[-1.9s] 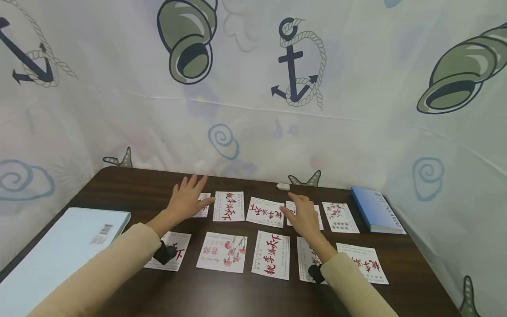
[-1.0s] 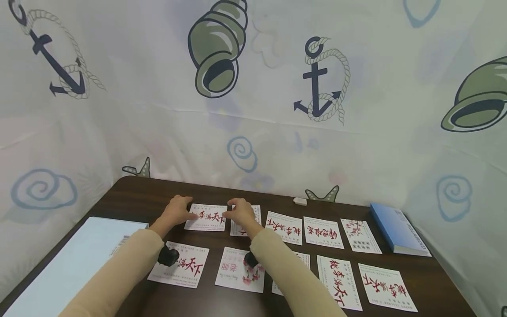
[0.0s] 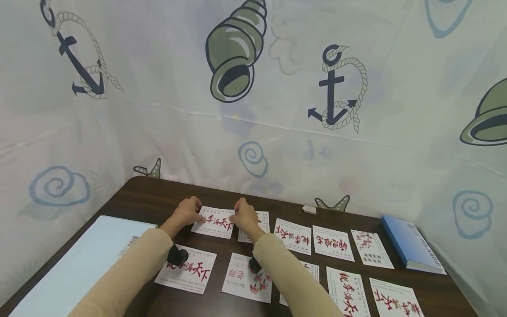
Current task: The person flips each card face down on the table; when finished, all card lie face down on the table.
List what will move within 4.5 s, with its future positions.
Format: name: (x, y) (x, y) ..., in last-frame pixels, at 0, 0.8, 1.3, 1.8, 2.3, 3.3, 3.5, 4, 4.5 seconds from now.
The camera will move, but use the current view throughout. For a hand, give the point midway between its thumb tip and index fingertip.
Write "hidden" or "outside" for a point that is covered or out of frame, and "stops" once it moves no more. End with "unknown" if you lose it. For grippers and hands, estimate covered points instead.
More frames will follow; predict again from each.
white card with red calligraphy: (214, 222) (211, 220) (217, 212) (214, 213) (210, 224) stops
left hand: (196, 213) (194, 205) (205, 196) (192, 207) (189, 218) (187, 217) (187, 217) (188, 215) (229, 206)
right hand: (227, 214) (215, 220) (204, 215) (219, 216) (219, 227) (260, 212) stops

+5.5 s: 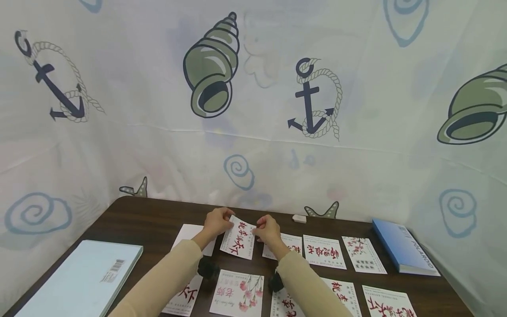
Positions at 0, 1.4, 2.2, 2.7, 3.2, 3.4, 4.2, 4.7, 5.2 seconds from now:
left hand: (227, 220) (228, 227) (219, 237) (219, 237) (219, 237) (219, 237) (231, 233) (256, 231) (261, 229)
right hand: (249, 227) (245, 226) (244, 244) (244, 246) (244, 246) (246, 243) (287, 237) (291, 237) (292, 236)

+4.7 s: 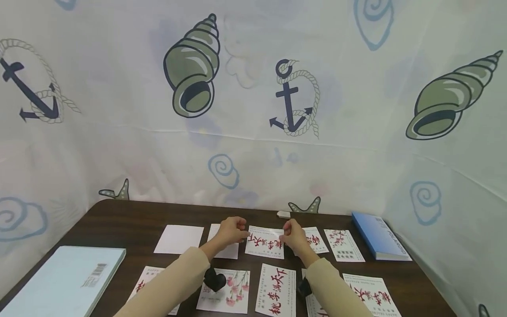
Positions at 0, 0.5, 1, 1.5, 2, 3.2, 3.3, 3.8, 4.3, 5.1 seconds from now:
white card with red calligraphy: (265, 242) (266, 241) (261, 238) (264, 227) (265, 224) (263, 243) stops
left hand: (241, 229) (246, 227) (245, 223) (251, 217) (250, 221) (240, 241) stops
right hand: (276, 233) (276, 232) (260, 234) (249, 234) (262, 225) (272, 243) (272, 244) (273, 244) (288, 231) (310, 230)

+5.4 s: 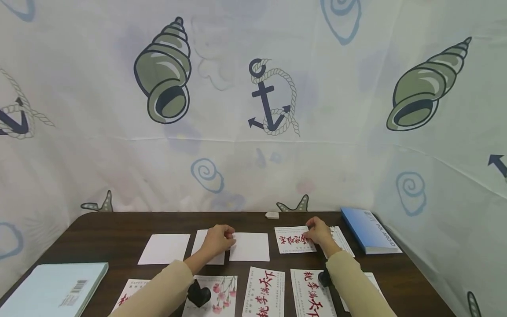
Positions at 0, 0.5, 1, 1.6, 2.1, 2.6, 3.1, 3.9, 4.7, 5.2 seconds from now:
white card with bold red characters: (295, 240) (294, 240) (294, 239) (292, 236) (291, 227) (292, 225) (291, 242) stops
left hand: (230, 237) (262, 228) (271, 227) (272, 225) (276, 216) (270, 228) (268, 245) stops
right hand: (299, 230) (302, 229) (302, 228) (282, 235) (283, 231) (301, 225) (300, 242) (300, 244) (321, 228) (330, 230)

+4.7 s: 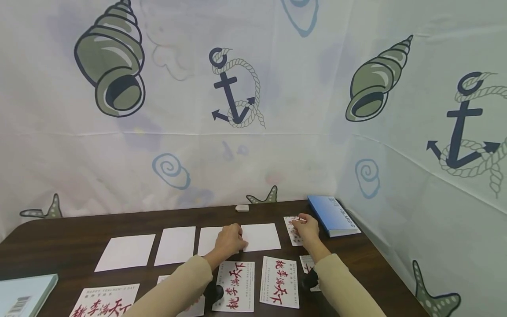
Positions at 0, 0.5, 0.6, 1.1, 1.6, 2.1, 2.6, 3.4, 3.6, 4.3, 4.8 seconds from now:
white card with red blossoms: (299, 231) (299, 231) (299, 230) (298, 231) (298, 231) (296, 231) (297, 228) (289, 228) (288, 225) (293, 214) (293, 230)
left hand: (237, 239) (237, 239) (237, 239) (242, 229) (274, 223) (274, 225) (280, 222) (272, 218) (272, 217) (276, 217) (274, 232)
right hand: (289, 218) (298, 219) (298, 220) (296, 221) (295, 222) (293, 220) (292, 218) (279, 222) (276, 229) (296, 217) (299, 231)

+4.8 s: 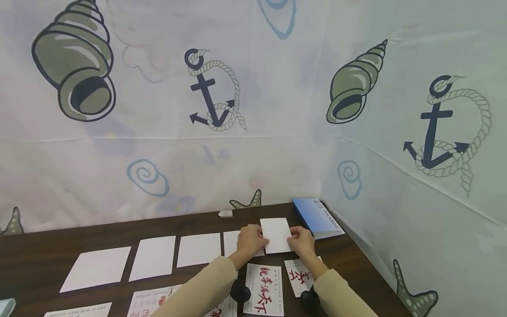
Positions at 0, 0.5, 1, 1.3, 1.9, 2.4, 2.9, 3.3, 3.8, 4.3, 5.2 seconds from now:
white card with red calligraphy: (79, 313) (79, 313) (79, 313) (79, 313) (79, 313) (79, 313) (79, 313) (79, 313) outside outside (67, 306)
left hand: (258, 238) (262, 240) (261, 239) (260, 241) (259, 230) (180, 252) (55, 295) (27, 313) outside outside (28, 304)
right hand: (283, 235) (285, 238) (285, 238) (285, 239) (277, 226) (209, 249) (109, 291) (87, 305) (92, 306) (92, 304) outside

